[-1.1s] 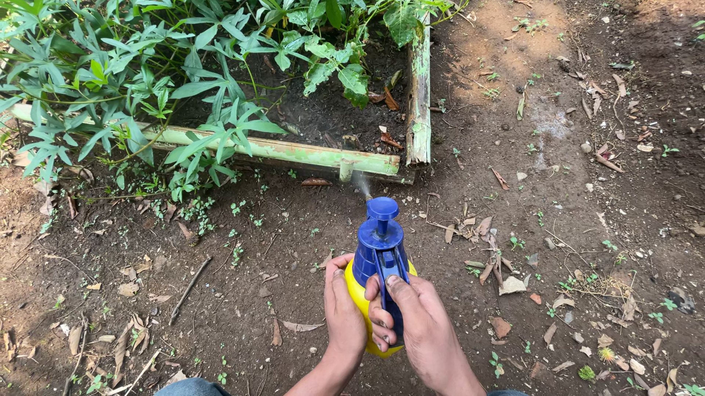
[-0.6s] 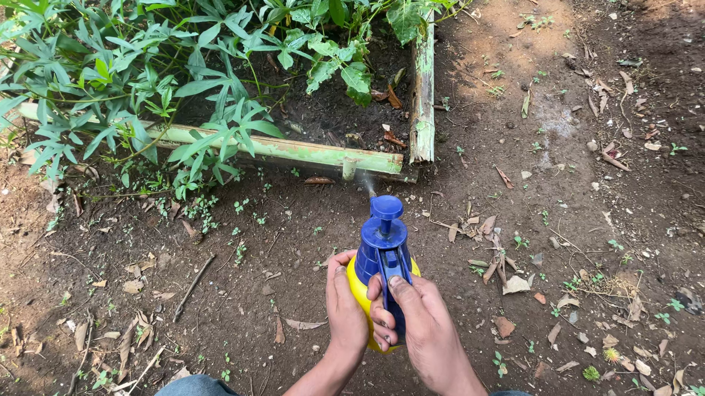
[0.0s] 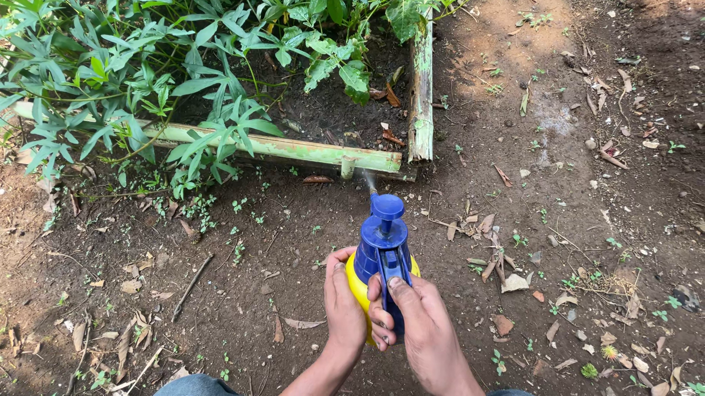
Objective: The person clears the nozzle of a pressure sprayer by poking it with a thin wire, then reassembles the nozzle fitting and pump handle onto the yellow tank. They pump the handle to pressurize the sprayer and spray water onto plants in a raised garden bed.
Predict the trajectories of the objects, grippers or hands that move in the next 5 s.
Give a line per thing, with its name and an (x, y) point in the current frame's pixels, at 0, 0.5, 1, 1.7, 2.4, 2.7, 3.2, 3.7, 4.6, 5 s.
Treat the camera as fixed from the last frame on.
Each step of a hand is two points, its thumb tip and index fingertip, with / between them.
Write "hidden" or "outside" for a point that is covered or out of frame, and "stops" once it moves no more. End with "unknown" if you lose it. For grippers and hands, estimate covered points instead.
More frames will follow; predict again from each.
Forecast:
blue and yellow pressure sprayer: (382, 262) (388, 248) (391, 251) (391, 250) (387, 254) (386, 254) (388, 253) (390, 254) (391, 256) (400, 250)
left hand: (336, 263)/(359, 253) (326, 238)/(330, 228) (322, 240)/(340, 230) (329, 238)/(343, 229) (332, 243)/(342, 234) (332, 243)/(343, 233) (333, 242)/(344, 234) (335, 243)/(345, 234) (332, 249)/(325, 232) (324, 246)/(318, 232)
right hand: (396, 279)/(374, 296) (410, 311)/(385, 312) (405, 321)/(383, 317) (403, 321)/(383, 319) (400, 324)/(376, 324) (399, 326)/(376, 325) (401, 325)/(378, 324) (403, 323)/(380, 325) (411, 298)/(384, 303) (435, 297)/(410, 298)

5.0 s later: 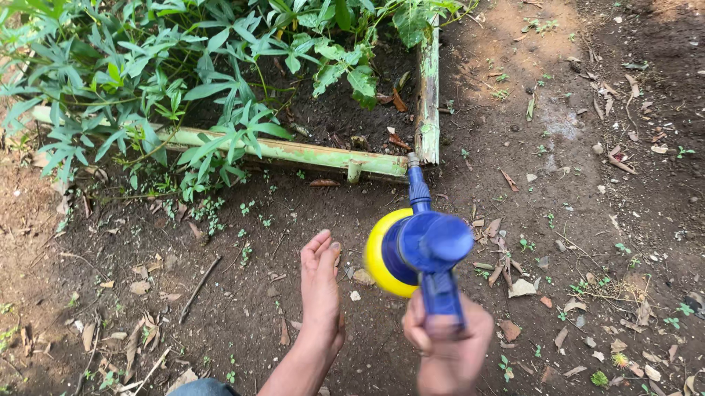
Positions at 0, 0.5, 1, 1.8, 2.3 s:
blue and yellow pressure sprayer: (410, 251) (427, 246) (408, 250) stops
left hand: (333, 248)/(327, 233) (337, 248)/(336, 236) (347, 255)/(348, 243) (350, 252)/(358, 243) (349, 252)/(357, 243)
right hand: (445, 297)/(420, 299) (454, 327)/(421, 290) (432, 310)/(405, 287) (425, 307)/(399, 289) (423, 308)/(398, 290)

